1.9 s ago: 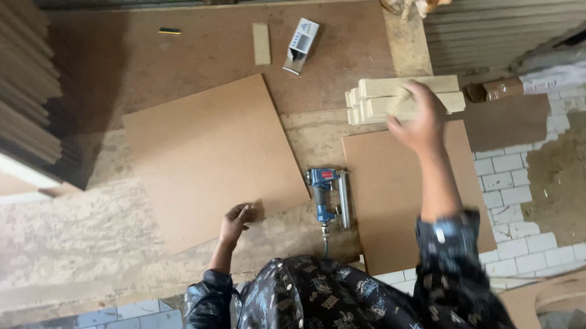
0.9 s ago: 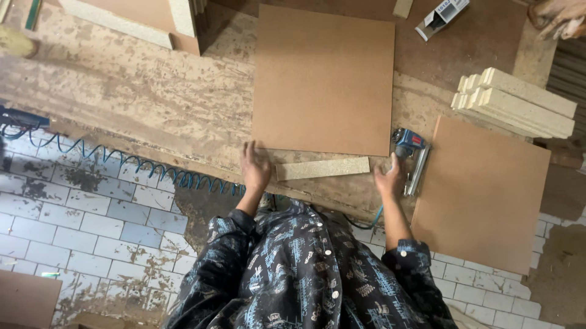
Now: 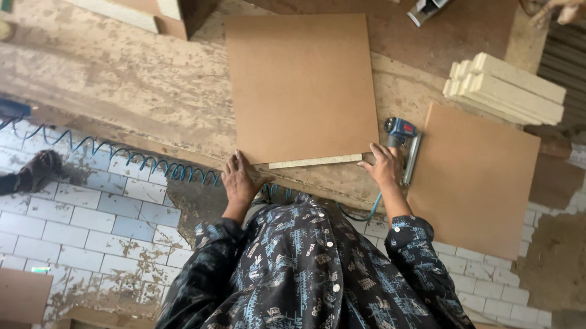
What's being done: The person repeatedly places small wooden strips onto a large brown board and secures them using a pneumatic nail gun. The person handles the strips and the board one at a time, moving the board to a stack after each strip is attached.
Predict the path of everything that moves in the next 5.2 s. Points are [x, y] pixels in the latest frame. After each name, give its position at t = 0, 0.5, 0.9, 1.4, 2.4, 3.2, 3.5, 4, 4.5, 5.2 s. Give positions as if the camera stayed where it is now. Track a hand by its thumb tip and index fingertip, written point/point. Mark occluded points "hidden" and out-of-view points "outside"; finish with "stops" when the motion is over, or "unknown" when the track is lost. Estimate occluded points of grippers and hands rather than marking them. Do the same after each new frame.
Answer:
square brown board: [302, 88] [313, 78] [314, 77] [320, 73] [322, 78] [315, 75] [314, 78] [317, 77] [316, 74] [306, 82]
blue pneumatic nail gun: [401, 144] [401, 144] [401, 144] [401, 144] [401, 144] [414, 146] [341, 159] [342, 159] [365, 152] [421, 154]
left hand: [271, 179]/[234, 151] [268, 154]/[234, 129] [268, 150]/[236, 128] [269, 149]/[242, 128] [273, 151]/[243, 132] [313, 156]/[311, 128] [310, 160]/[308, 130] [308, 157]/[309, 129] [308, 154]/[309, 125] [260, 95]/[260, 106]
right hand: [360, 165]/[372, 144] [358, 160]/[373, 145] [358, 160]/[372, 147] [362, 158]/[377, 149] [365, 158]/[380, 151] [396, 151]/[419, 146] [336, 171]/[341, 165] [337, 170]/[344, 168] [359, 162]/[369, 158] [332, 153]/[325, 160]

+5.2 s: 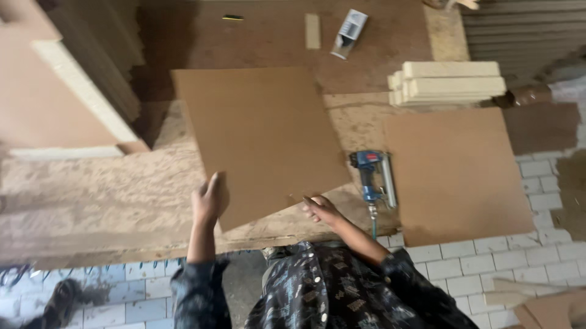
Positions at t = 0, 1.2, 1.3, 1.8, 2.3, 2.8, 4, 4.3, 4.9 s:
square brown board: [261, 142] [242, 136] [241, 138] [272, 121] [272, 121] [270, 122] [270, 128] stops
pale wooden strip: [451, 69] [470, 90] [453, 111] [311, 200] [281, 199] [280, 196] [283, 196] [282, 196] hidden
left hand: [216, 178]/[221, 185] [298, 183]/[304, 190] [299, 183]/[305, 190] [263, 202]/[262, 198] [242, 221]/[232, 205] [239, 210]/[230, 199] [236, 206]/[230, 204] stops
right hand: [303, 197]/[303, 204] [477, 98]/[498, 76] [489, 119]/[505, 97] [345, 198]/[347, 183] [326, 200]/[324, 190] [327, 194]/[330, 178] [327, 189]/[332, 180] stops

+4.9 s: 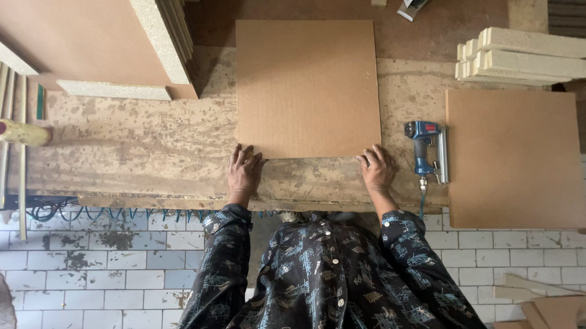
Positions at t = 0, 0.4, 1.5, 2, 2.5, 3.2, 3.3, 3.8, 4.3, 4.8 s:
square brown board: [308, 89] [307, 88] [305, 86] [305, 87] [302, 84] [309, 89] [312, 85] [288, 154] [278, 190] [138, 229]
blue pneumatic nail gun: [426, 147] [426, 147] [381, 157] [322, 158] [348, 157] [432, 146] stops
left hand: [264, 159]/[259, 156] [276, 159]/[268, 144] [302, 159]/[299, 132] [300, 159]/[298, 132] [300, 158]/[299, 132] [311, 181]/[302, 164] [318, 179]/[303, 165] [290, 205]/[296, 209] [285, 248]/[293, 252] [160, 266]/[138, 245]
right hand: [359, 158]/[366, 153] [358, 156]/[365, 151] [369, 163]/[379, 160] [327, 174]/[333, 165] [352, 170]/[355, 162] [377, 141]/[397, 124] [372, 136]/[391, 125] [372, 200]/[367, 190] [362, 189]/[360, 188] [263, 227]/[257, 216]

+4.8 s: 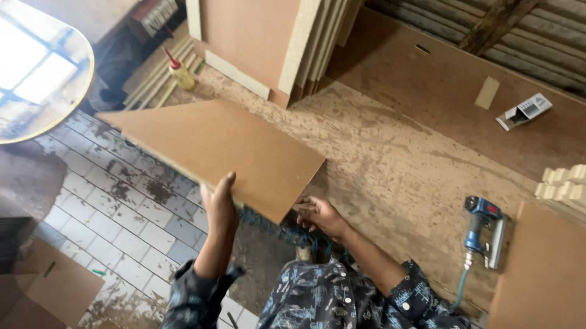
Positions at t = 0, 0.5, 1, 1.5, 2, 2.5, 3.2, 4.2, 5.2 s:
square brown board: [229, 151] [209, 43] [237, 10] [236, 27] [236, 22] [248, 73] stops
square brown board: [545, 274] [545, 274] [545, 274] [545, 274] [545, 274] [555, 303] outside [538, 170] [398, 169]
left hand: [230, 179]/[219, 163] [218, 29]/[211, 26] [266, 54]/[229, 48] [270, 92]/[234, 66] [276, 96]/[251, 70] [325, 172]/[325, 142] [394, 237]/[402, 211] [475, 227]/[467, 227] [362, 210]/[363, 213]
right hand: [301, 210]/[297, 204] [377, 238]/[371, 236] [377, 217]/[378, 214] [363, 176]/[367, 173] [385, 221]/[394, 216] [469, 313]/outside outside [581, 292]/[575, 277] [555, 261]/[577, 245]

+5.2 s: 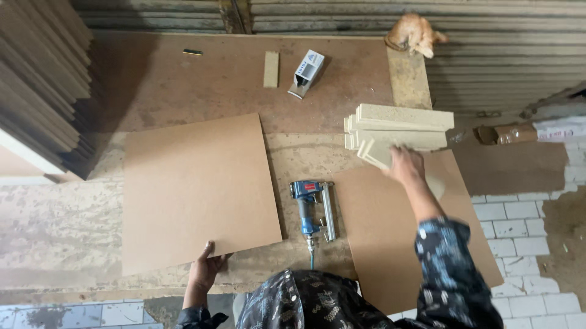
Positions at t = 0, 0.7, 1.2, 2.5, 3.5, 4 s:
square brown board: [200, 192] [187, 191] [179, 191] [179, 189] [171, 205] [171, 206]
pale wooden strip: [389, 168] [388, 243] [273, 261] [213, 249] hidden hidden
pale wooden strip: [396, 161] [392, 224] stops
pale wooden strip: [392, 164] [389, 217] stops
left hand: [209, 239]/[216, 237] [203, 235]/[218, 241] [151, 269]/[155, 263] [132, 252]/[130, 242] [149, 271]/[130, 269] [147, 273]/[115, 263]
right hand: [386, 172]/[392, 148] [362, 244]/[375, 228] [236, 278]/[237, 259] [270, 245]/[271, 223] [247, 259]/[255, 253] [286, 231]/[301, 217]

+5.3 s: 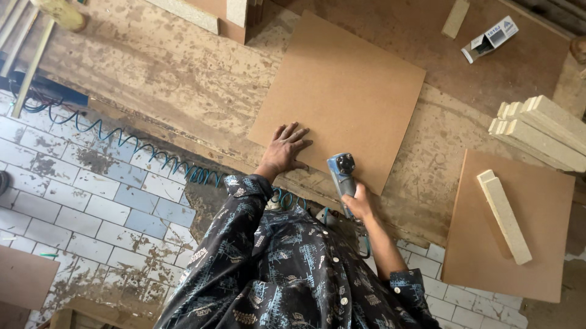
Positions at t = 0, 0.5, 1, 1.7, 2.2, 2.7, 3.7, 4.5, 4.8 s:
square brown board: [337, 102] [339, 107] [356, 113] [387, 85] [391, 92] [391, 92] [377, 116] stops
blue pneumatic nail gun: [344, 178] [394, 178] [443, 187] stops
pale wooden strip: [506, 219] [506, 219] [506, 219] [504, 211] [422, 191] [346, 165] [347, 179] hidden hidden
left hand: [305, 169]/[310, 141] [305, 160]/[297, 129] [290, 116]/[284, 129] [369, 156]/[367, 165] [333, 163]/[333, 165] [298, 139]/[290, 129] [308, 163]/[296, 146] stops
right hand: [343, 196]/[344, 189] [385, 196]/[397, 182] [384, 193]/[403, 186] [499, 226]/[522, 220] [436, 205]/[414, 200] [364, 178]/[381, 166] [385, 201]/[403, 197] [388, 197]/[405, 197] [388, 197]/[405, 197]

